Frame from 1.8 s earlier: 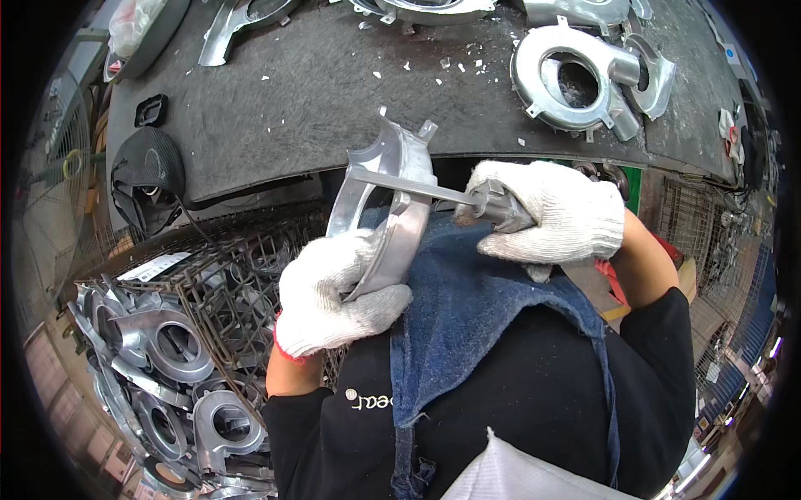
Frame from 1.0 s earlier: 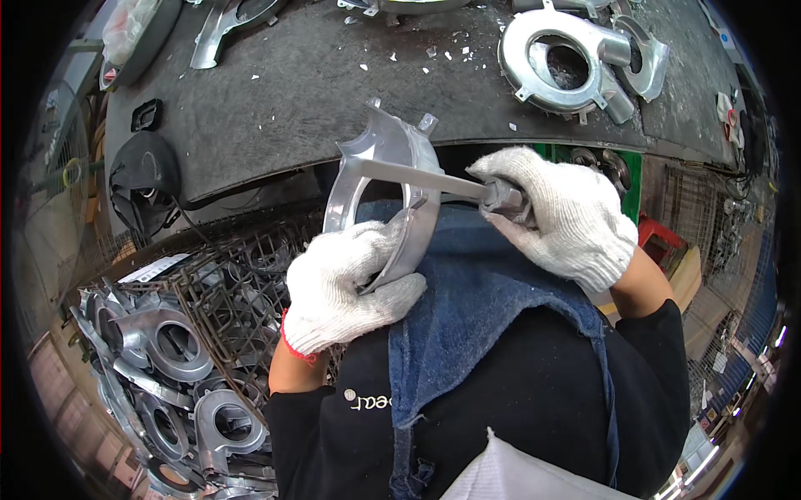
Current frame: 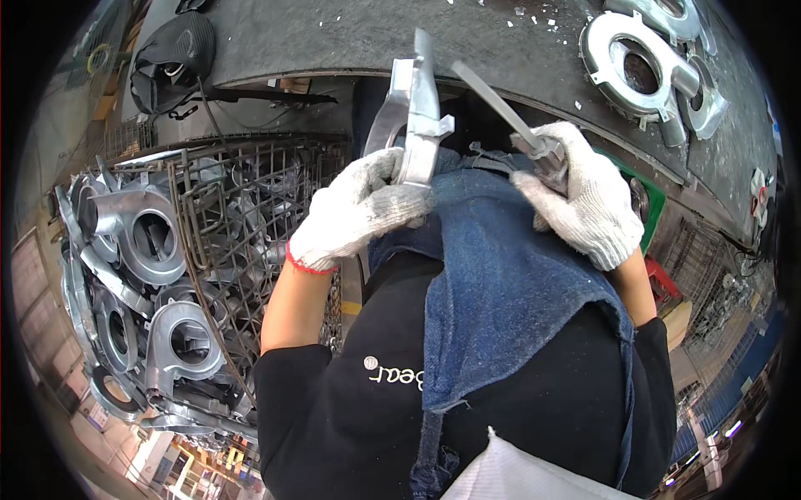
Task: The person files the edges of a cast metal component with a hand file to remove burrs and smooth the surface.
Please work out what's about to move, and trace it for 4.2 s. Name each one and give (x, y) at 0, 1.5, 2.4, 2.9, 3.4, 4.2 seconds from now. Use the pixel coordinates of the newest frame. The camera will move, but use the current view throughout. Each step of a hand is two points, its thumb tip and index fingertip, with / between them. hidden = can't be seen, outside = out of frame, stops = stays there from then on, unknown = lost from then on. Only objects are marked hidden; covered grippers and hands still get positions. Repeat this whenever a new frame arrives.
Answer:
flat hand file with metal handle: (516, 122) (490, 103) (495, 108) (499, 112) (504, 112) (489, 140)
cast metal ring housing with spout: (411, 119) (369, 99) (373, 52) (401, 56) (418, 55) (390, 64)
left hand: (422, 204)/(420, 182) (483, 146)/(439, 127) (466, 155)/(416, 107) (466, 165)/(449, 111) (476, 160)/(453, 108) (475, 121)/(437, 93)
right hand: (520, 180)/(530, 139) (503, 141)/(522, 117) (509, 167)/(522, 118) (510, 171)/(526, 123) (516, 168)/(530, 115) (493, 202)/(515, 161)

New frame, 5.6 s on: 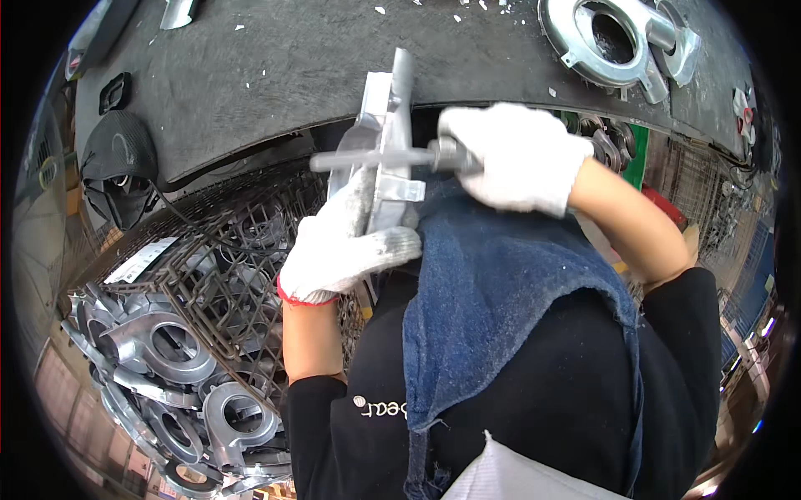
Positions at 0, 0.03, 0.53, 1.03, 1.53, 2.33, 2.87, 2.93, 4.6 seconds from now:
flat hand file with metal handle: (411, 157) (414, 139) (416, 92) (408, 97) (410, 110) (418, 109) (416, 145) (408, 192) (508, 115)
cast metal ring housing with spout: (382, 144) (380, 151) (384, 138) (387, 142) (384, 156) (370, 171) (370, 171) (370, 167) (105, 388)
left hand: (407, 237)/(376, 172) (406, 235)/(379, 170) (417, 223)/(374, 150) (391, 220)/(370, 169) (397, 240)/(356, 180) (383, 266)/(366, 189) (390, 263)/(370, 200) (389, 258)/(369, 204) (113, 413)/(114, 429)
right hand: (471, 163)/(455, 136) (472, 154)/(458, 128) (476, 95)/(483, 79) (466, 129)/(449, 82) (464, 143)/(455, 107) (481, 117)/(480, 94) (462, 160)/(464, 140) (458, 181)/(457, 157) (508, 154)/(508, 142)

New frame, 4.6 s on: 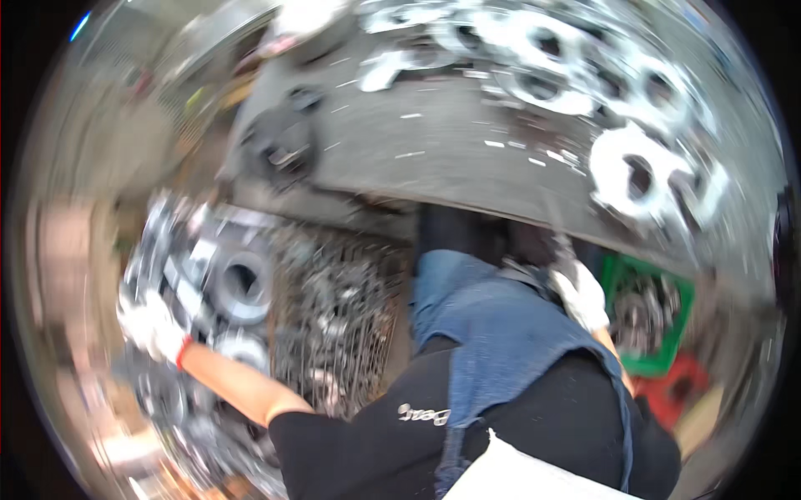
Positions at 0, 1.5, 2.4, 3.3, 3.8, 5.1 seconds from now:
flat hand file with metal handle: (563, 247) (661, 290) (508, 233) (514, 241) (518, 239) (482, 220)
cast metal ring housing with spout: (632, 172) (632, 172) (439, 165) (431, 170) (439, 190) (482, 199)
left hand: (143, 274)/(128, 283) (392, 104)/(367, 100) (391, 119)/(395, 110) (383, 138)/(398, 123) (394, 173)/(400, 155) (395, 156)/(430, 149)
right hand: (554, 276)/(559, 270) (620, 299)/(639, 284) (529, 269)/(540, 254) (533, 279)/(541, 251) (529, 274)/(546, 262) (504, 246)/(524, 235)

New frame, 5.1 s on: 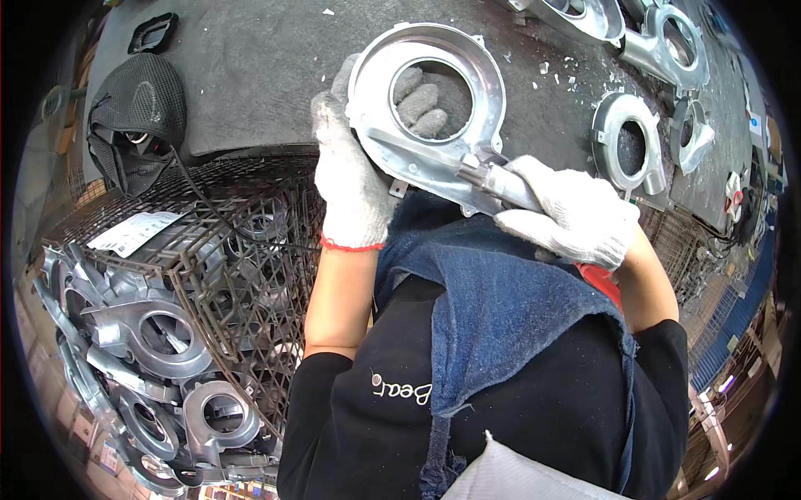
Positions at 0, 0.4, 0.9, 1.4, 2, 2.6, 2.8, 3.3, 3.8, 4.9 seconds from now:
flat hand file with metal handle: (457, 166) (452, 153) (478, 108) (516, 112) (546, 149) (539, 118) (461, 74) (459, 19) (433, 103) (409, 32)
cast metal ring housing with spout: (428, 115) (434, 112) (442, 117) (444, 124) (460, 133) (393, 23) outside outside (403, 33) (342, 29)
left hand: (307, 89)/(357, 61) (321, 92)/(364, 65) (349, 116)/(356, 81) (372, 115)/(370, 82) (423, 163)/(371, 106) outside outside (433, 7)/outside (309, 69)/(308, 16) outside
right hand: (500, 212)/(514, 183) (500, 212)/(517, 182) (520, 171)/(528, 152) (544, 172)/(565, 162) (565, 204)/(571, 207) (555, 187)/(554, 189) (488, 141)/(496, 175) (498, 76)/(511, 64) (465, 155)/(483, 163) (456, 80)/(485, 69)

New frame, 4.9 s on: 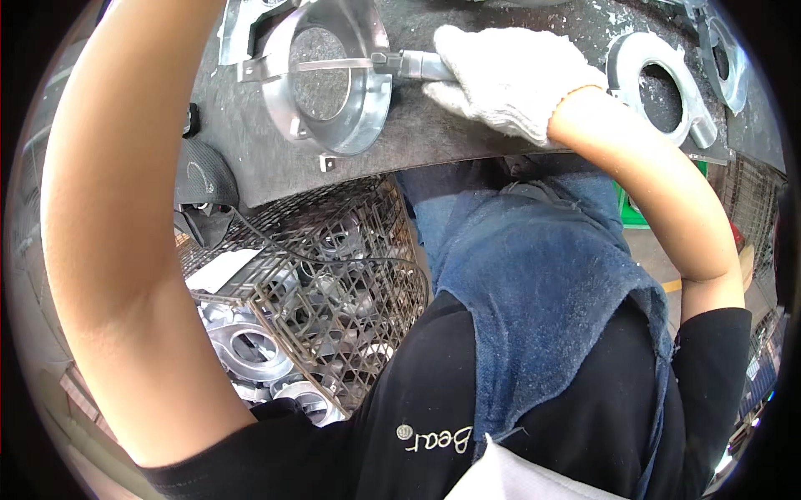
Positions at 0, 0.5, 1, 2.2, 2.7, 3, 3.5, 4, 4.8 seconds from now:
flat hand file with metal handle: (376, 62) (377, 22) (415, 83) (462, 141) (458, 146) (469, 126) (462, 136) (468, 148) (520, 86)
cast metal ring housing with spout: (325, 77) (332, 80) (321, 101) (409, 96) (418, 98) (417, 98) (418, 94) (423, 88) (373, 94)
left hand: outside outside (263, 45)/(248, 54) (376, 193)/(396, 187) (399, 196)/(413, 189) (400, 197)/(411, 189) (392, 213)/(395, 186) (399, 208)/(388, 178) (407, 151)/(379, 117)
right hand: (437, 90)/(467, 65) (455, 32)/outside (492, 111)/(460, 75) (512, 202)/(531, 185) (505, 195)/(531, 153) (515, 184)/(541, 168) (511, 196)/(537, 179) (513, 200)/(525, 178) (548, 161)/(557, 140)

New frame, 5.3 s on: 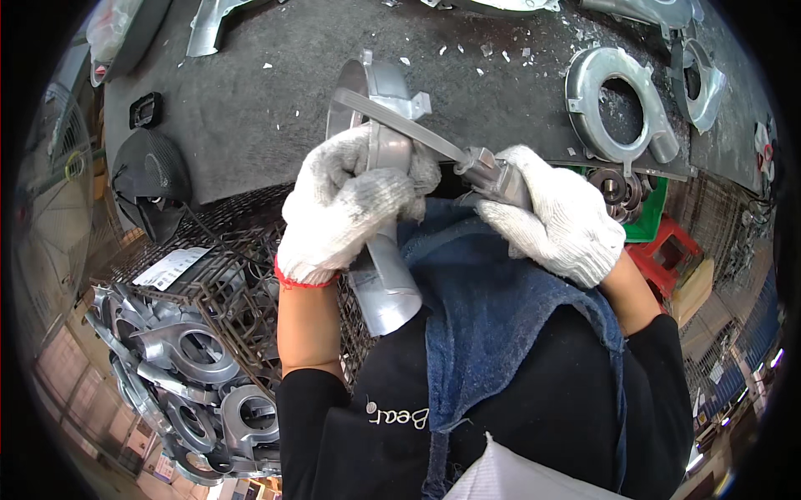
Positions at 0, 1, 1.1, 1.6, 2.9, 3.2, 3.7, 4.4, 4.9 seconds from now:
flat hand file with metal handle: (447, 149) (456, 144) (476, 121) (467, 152) (445, 205) (468, 188) (436, 209) (435, 238) (396, 162)
cast metal ring housing with spout: (378, 150) (309, 191) (294, 207) (298, 179) (340, 141) (373, 177) (373, 190) (361, 186) (361, 179)
left hand: (408, 171)/(409, 145) (426, 186)/(397, 201) (411, 193)/(385, 206) (396, 206)/(394, 179) (421, 183)/(386, 115) (400, 226)/(382, 133) (398, 266)/(382, 182) (391, 264)/(353, 159) (385, 247)/(368, 177)
right hand: (481, 219)/(493, 177) (482, 193)/(503, 156) (496, 189)/(518, 153) (502, 233)/(515, 180) (494, 268)/(497, 211) (509, 253)/(521, 203) (485, 253)/(497, 200) (485, 269)/(489, 213) (480, 202)/(436, 126)

